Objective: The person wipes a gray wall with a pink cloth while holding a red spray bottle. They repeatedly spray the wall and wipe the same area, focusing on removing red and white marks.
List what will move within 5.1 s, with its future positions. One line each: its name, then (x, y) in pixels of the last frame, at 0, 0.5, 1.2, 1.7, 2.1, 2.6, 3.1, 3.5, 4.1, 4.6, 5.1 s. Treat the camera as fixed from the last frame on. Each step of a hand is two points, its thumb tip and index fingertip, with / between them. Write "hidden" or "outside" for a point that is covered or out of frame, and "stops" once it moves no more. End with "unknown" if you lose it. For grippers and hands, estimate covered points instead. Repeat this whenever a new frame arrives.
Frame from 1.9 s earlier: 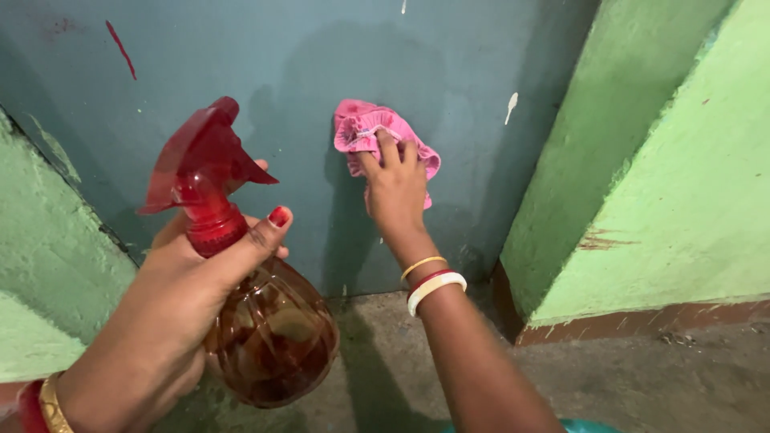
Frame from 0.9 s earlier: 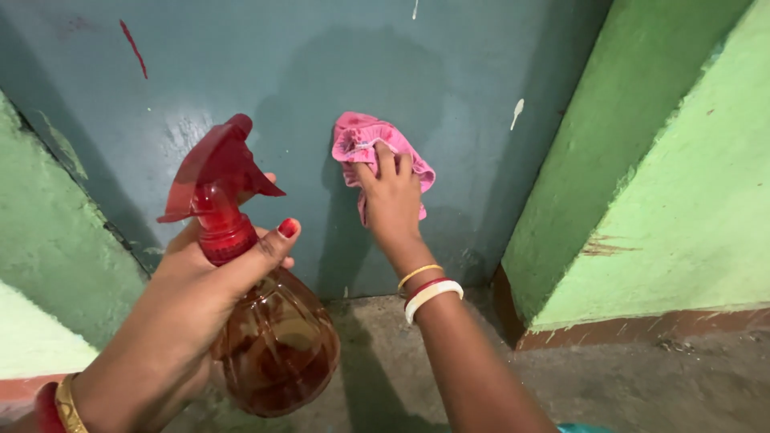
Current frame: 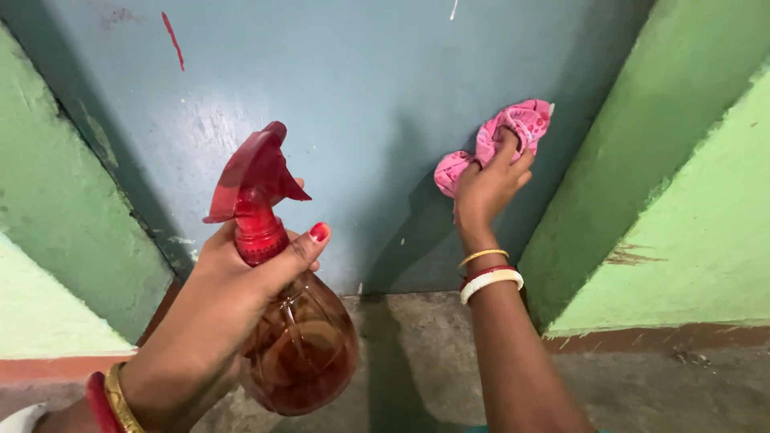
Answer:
red spray bottle: (277, 274) (275, 283) (259, 286) (255, 286) (259, 289) stops
pink cloth: (498, 144) (414, 137) (467, 142) (439, 136) (494, 150) (436, 135) (505, 143) (395, 139) (473, 137) (422, 136) (502, 144)
left hand: (312, 233)/(298, 242) (317, 246)/(302, 217) (300, 260)/(286, 266) (295, 255)/(282, 256) (298, 258)/(285, 266) (302, 263)/(290, 265) (309, 259)/(295, 265) (305, 259)/(293, 243) (306, 261)/(292, 264) (306, 262)/(291, 265) (303, 261)/(288, 270)
right hand: (479, 167)/(503, 130) (405, 162)/(399, 131) (450, 167)/(474, 129) (435, 168)/(432, 134) (481, 164)/(510, 131) (434, 163)/(424, 131) (483, 165)/(516, 129) (386, 174)/(373, 148) (455, 162)/(480, 124) (411, 159)/(410, 131) (486, 150)/(521, 120)

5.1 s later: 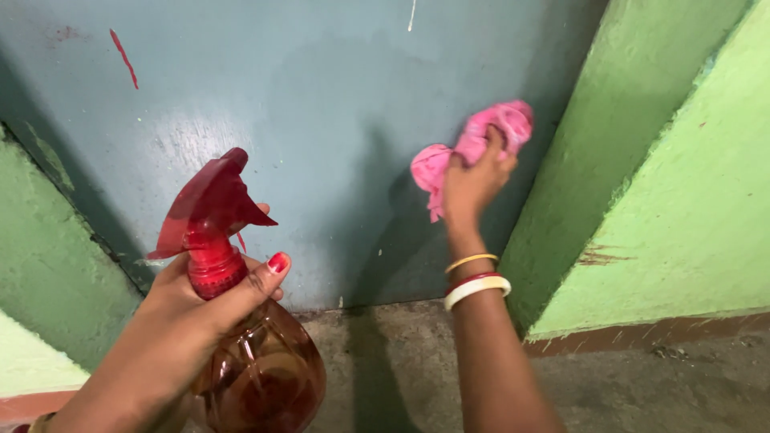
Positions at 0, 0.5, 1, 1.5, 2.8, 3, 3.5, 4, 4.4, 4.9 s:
red spray bottle: (233, 302) (235, 301) (237, 303) (237, 301) (227, 305) (230, 305) (228, 303) (240, 303) (241, 301) (253, 291)
pink cloth: (474, 149) (389, 147) (484, 169) (384, 148) (474, 155) (477, 163) (397, 150) (468, 152) (385, 155) (428, 152)
left hand: (273, 274)/(260, 284) (276, 272)/(266, 277) (279, 272)/(269, 281) (278, 270)/(269, 281) (268, 278)/(258, 286) (271, 275)/(259, 284) (271, 276)/(260, 289) (279, 277)/(266, 291) (283, 274)/(269, 286) (293, 259)/(274, 220)
right hand: (459, 156)/(490, 125) (380, 184)/(371, 157) (483, 170)/(511, 146) (375, 189)/(363, 158) (470, 171)/(484, 137) (473, 171)/(491, 140) (389, 190)/(381, 160) (456, 177)/(472, 143) (376, 191)/(365, 163) (421, 179)/(423, 140)

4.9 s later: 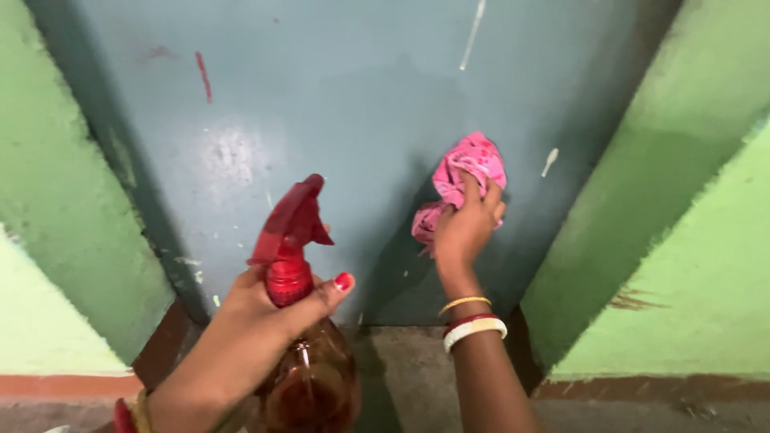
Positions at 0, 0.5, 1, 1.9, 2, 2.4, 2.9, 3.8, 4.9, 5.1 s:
red spray bottle: (297, 310) (302, 307) (300, 318) (290, 315) (291, 315) (306, 318) (295, 316) (293, 321) (283, 320) (287, 319)
pink cloth: (462, 184) (464, 181) (485, 176) (481, 167) (513, 186) (469, 171) (500, 182) (511, 183) (492, 151) (451, 134)
left hand: (340, 283)/(322, 242) (345, 280)/(328, 292) (344, 295)/(325, 291) (334, 291)/(317, 245) (332, 293)/(314, 256) (350, 295)/(331, 236) (337, 296)/(315, 268) (333, 300)/(315, 271) (331, 286)/(315, 260) (342, 285)/(319, 265)
right hand: (452, 210)/(459, 173) (452, 205)/(463, 171) (474, 202)/(489, 167) (476, 200)/(479, 167) (510, 200)/(526, 174) (463, 186)/(483, 169) (488, 207)/(509, 175) (503, 207)/(517, 175) (492, 172)/(497, 135) (450, 165)/(433, 130)

